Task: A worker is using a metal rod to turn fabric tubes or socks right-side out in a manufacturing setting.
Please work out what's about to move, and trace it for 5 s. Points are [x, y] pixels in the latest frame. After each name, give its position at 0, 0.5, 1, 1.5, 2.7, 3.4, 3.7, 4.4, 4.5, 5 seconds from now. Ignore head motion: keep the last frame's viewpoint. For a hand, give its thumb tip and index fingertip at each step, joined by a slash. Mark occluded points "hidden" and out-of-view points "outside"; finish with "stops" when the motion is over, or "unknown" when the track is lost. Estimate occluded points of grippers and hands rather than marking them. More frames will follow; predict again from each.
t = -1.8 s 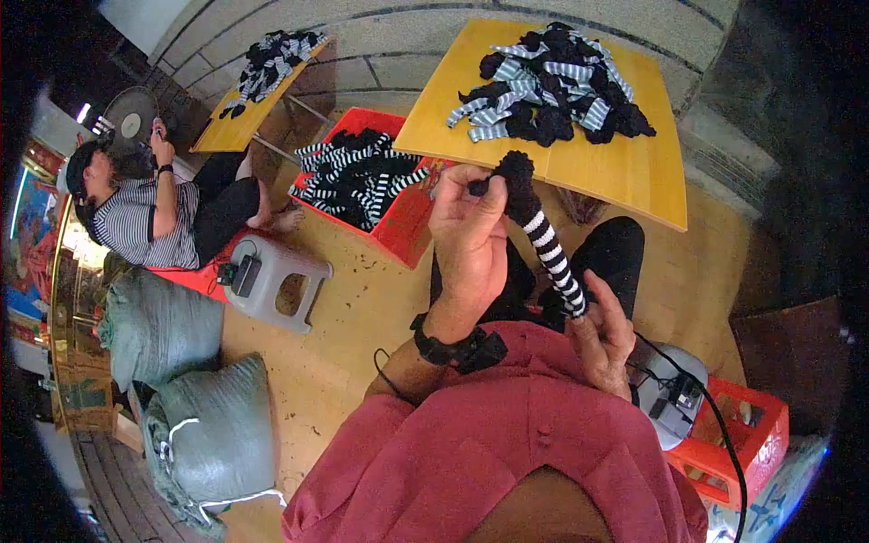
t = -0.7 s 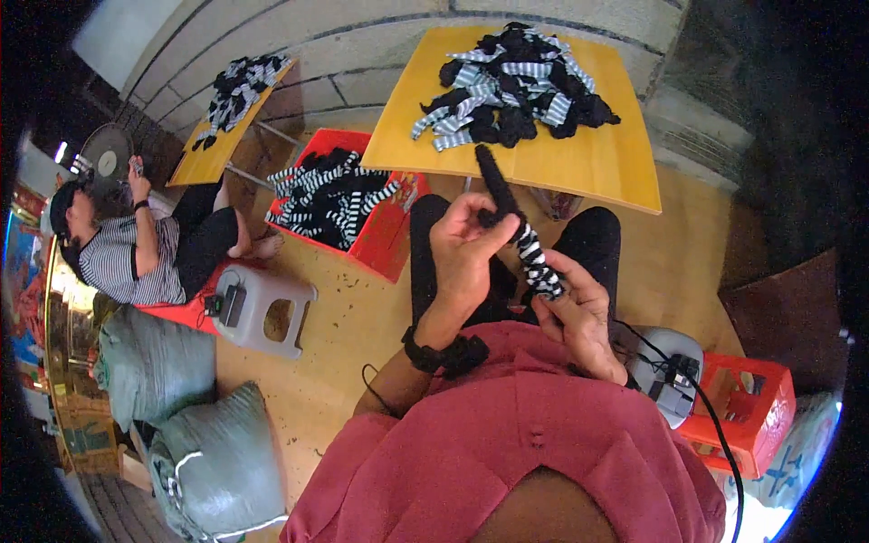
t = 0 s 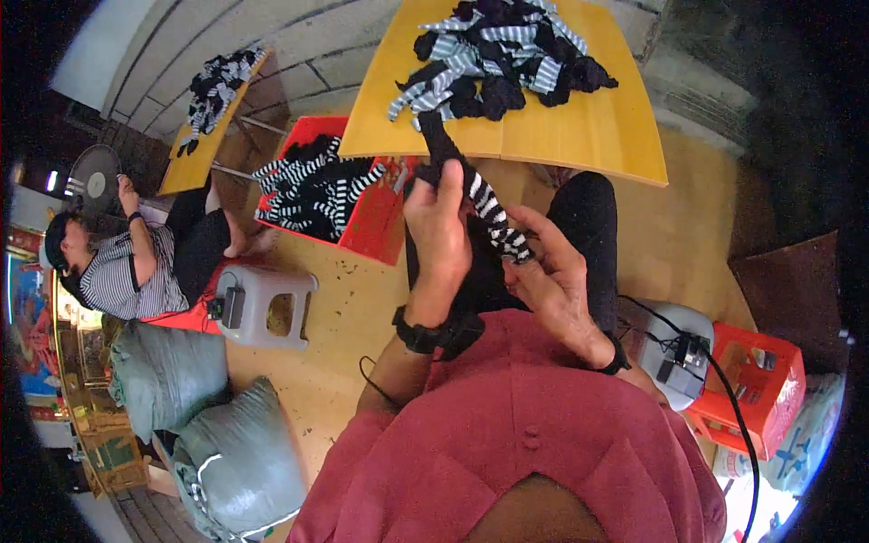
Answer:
black-and-white striped fabric tube with black foot: [475, 190] [465, 201] [462, 215] [452, 229] [454, 219] [473, 214] [471, 207] [461, 204] [456, 199] [445, 198]
left hand: [450, 163]/[458, 173] [434, 166]/[436, 164] [436, 198]/[434, 193] [390, 179]/[391, 167] [406, 184]/[421, 179] [465, 210]/[480, 220] [486, 221]/[504, 235] [425, 174]/[451, 171] [417, 169]/[442, 165] [399, 168]/[420, 160]
right hand: [518, 263]/[512, 213] [517, 280]/[507, 235] [512, 279]/[503, 239] [519, 294]/[498, 260] [518, 286]/[506, 258] [510, 276]/[504, 243] [509, 268]/[513, 234] [514, 274]/[502, 242] [513, 279]/[507, 245] [515, 292]/[510, 256]

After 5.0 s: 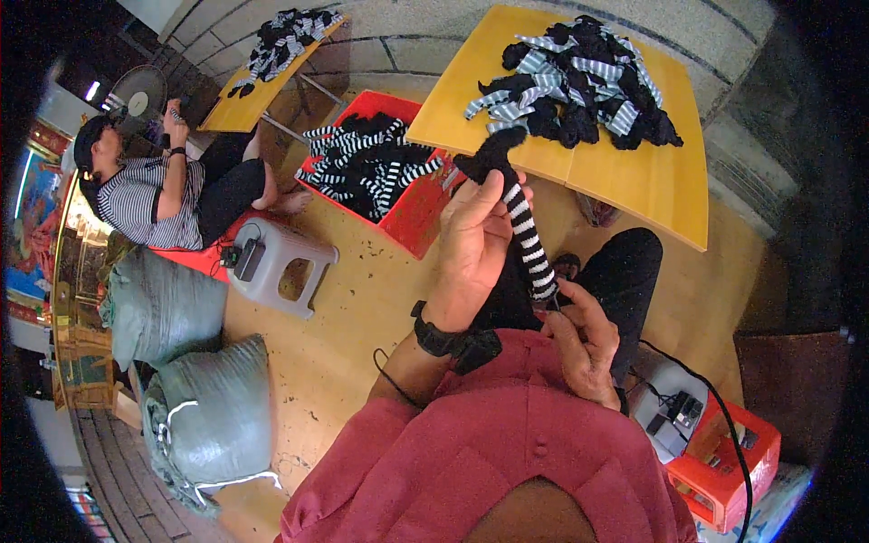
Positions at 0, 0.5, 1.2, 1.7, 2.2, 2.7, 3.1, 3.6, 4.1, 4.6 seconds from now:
black-and-white striped fabric tube with black foot: [520, 214] [550, 233] [538, 248] [526, 238] [527, 248] [560, 247] [571, 265] [575, 261] [569, 237] [561, 227]
thin dark metal rod with yellow band: [557, 304] hidden hidden hidden hidden hidden hidden hidden hidden [589, 309]
left hand: [486, 173]/[505, 172] [539, 223]/[543, 221] [496, 201]/[507, 169] [484, 199]/[489, 191] [493, 201]/[499, 193] [535, 193]/[539, 189] [567, 251]/[566, 237] [568, 260]/[573, 241] [550, 209]/[559, 212] [539, 194]/[537, 202]
right hand: [558, 320]/[563, 284] [564, 304]/[568, 265] [579, 322]/[570, 284] [569, 316]/[566, 281] [567, 313]/[559, 280] [578, 319]/[585, 283] [584, 325]/[585, 286] [593, 319]/[587, 282] [589, 317]/[595, 282] [590, 324]/[595, 293]

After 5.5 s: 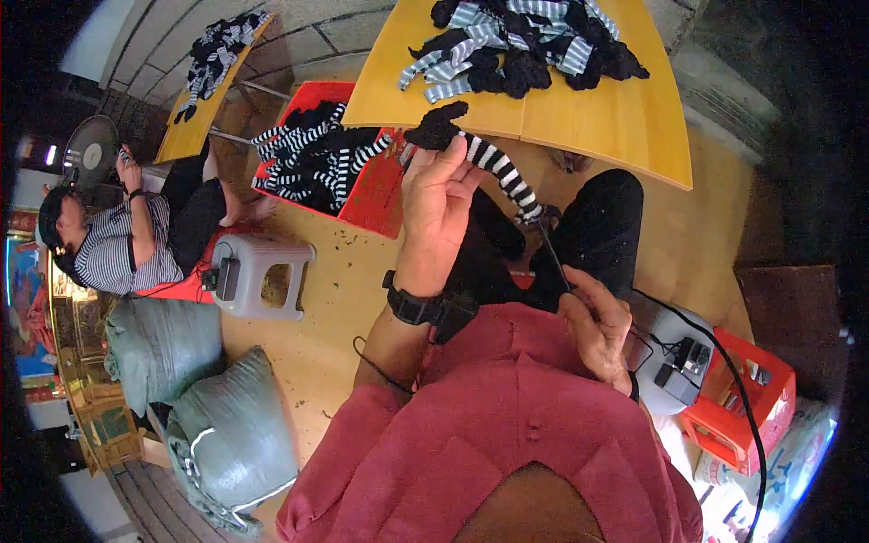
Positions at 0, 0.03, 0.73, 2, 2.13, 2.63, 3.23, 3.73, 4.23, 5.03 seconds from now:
black-and-white striped fabric tube with black foot: [486, 156] [485, 156] [464, 163] [546, 184] [554, 195] [530, 206] [490, 167] [526, 192] [551, 213] [450, 138]
thin dark metal rod with yellow band: [554, 258] [554, 259] [539, 271] [582, 186] [580, 199] [641, 113] [604, 81] [516, 86] [600, 78] [611, 119]
left hand: [457, 139]/[454, 124] [459, 139]/[456, 126] [453, 123]/[455, 119] [528, 133]/[539, 129] [542, 139]/[554, 134] [534, 157]/[536, 151] [486, 107]/[496, 115] [548, 134]/[549, 142] [575, 148]/[576, 160] [442, 131]/[464, 120]
right hand: [570, 301]/[569, 270] [570, 301]/[567, 271] [585, 325]/[577, 297] [570, 245]/[569, 246] [570, 265]/[570, 264] [611, 173]/[595, 172] [557, 136]/[552, 142] [571, 141]/[567, 129] [595, 142]/[588, 150] [575, 176]/[564, 172]

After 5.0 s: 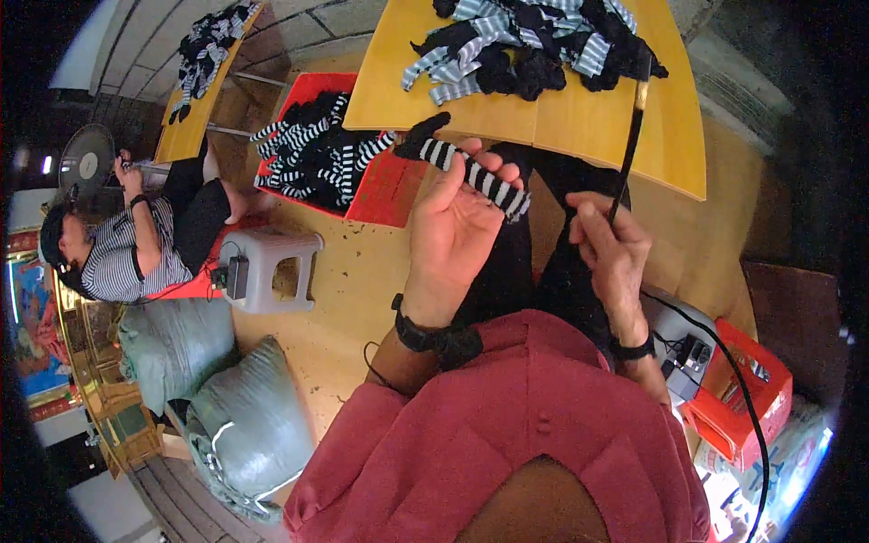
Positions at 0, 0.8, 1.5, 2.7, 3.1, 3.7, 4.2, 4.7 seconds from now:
black-and-white striped fabric tube with black foot: [462, 164] [502, 203] [468, 199] hidden hidden hidden hidden hidden
thin dark metal rod with yellow band: [631, 143] [607, 172] [591, 150] [651, 117] [664, 119] [662, 123] [676, 168] [676, 168]
inside-out grey striped fabric tube with black foot: hidden hidden hidden [439, 56] [384, 42] [504, 156] [559, 233] [560, 264]
left hand: [452, 157]/[476, 144] [468, 179]/[489, 164] [411, 186]/[418, 175] [441, 75]/[430, 71] [344, 38]/[337, 37] [482, 130]/[485, 115] [562, 220]/[562, 211] [558, 261]/[555, 260]
right hand: [590, 203]/[578, 195] [567, 248]/[563, 244] [569, 222]/[565, 217] [676, 157]/[679, 154] [678, 157]/[681, 154] [672, 156]/[679, 149] [589, 229]/[588, 221] [575, 281]/[580, 267]

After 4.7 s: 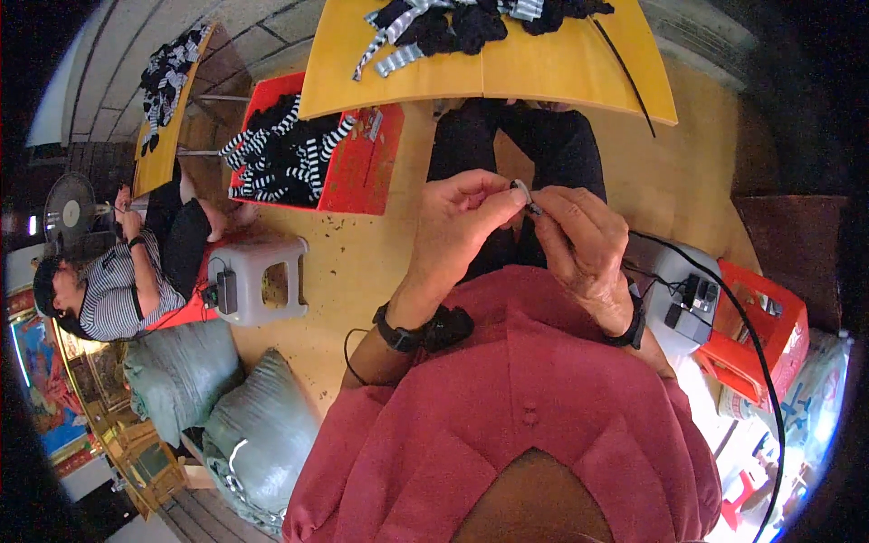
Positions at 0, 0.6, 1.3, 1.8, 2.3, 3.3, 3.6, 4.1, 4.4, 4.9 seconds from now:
inside-out grey striped fabric tube with black foot: [523, 198] [532, 242] [537, 231] [540, 211] [548, 209] [545, 200] [541, 217] [540, 227] [550, 212] [539, 201]
left hand: [519, 194]/[518, 197] [528, 239]/[525, 240] [536, 239]/[530, 240] [526, 220]/[517, 223] [542, 234]/[528, 216] [533, 218]/[530, 188] [535, 230]/[524, 191] [538, 233]/[534, 205] [531, 224]/[538, 202] [527, 219]/[515, 183]
right hand: [544, 214]/[544, 195] [543, 237]/[536, 235] [545, 235]/[540, 235] [556, 241]/[550, 237] [556, 231]/[551, 232] [547, 238]/[555, 233] [558, 228]/[566, 223] [558, 226]/[551, 217] [556, 234]/[545, 231] [546, 232]/[551, 230]

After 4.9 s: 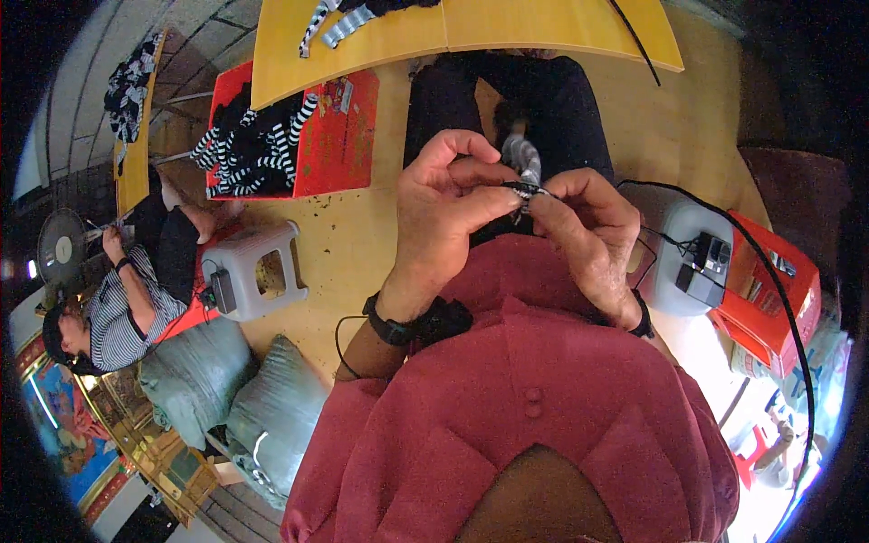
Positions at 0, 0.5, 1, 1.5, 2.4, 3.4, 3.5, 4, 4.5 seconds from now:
inside-out grey striped fabric tube with black foot: [523, 170] [516, 209] [533, 190] [538, 199] [541, 185] [547, 211] [533, 197] [532, 207] [550, 199]
left hand: [509, 193]/[490, 150] [498, 216]/[505, 175] [517, 196]/[513, 170] [512, 201]/[508, 181] [517, 188]/[518, 177] [521, 219]/[511, 197] [521, 209]/[506, 182] [514, 193]/[515, 183] [534, 202]/[528, 177]
right hand: [534, 206]/[541, 203] [538, 189]/[538, 182] [546, 207]/[550, 197] [547, 178]/[547, 176] [552, 189]/[553, 188] [552, 168]/[552, 165] [553, 170]/[552, 169] [555, 178]/[558, 182] [558, 163]/[558, 160]

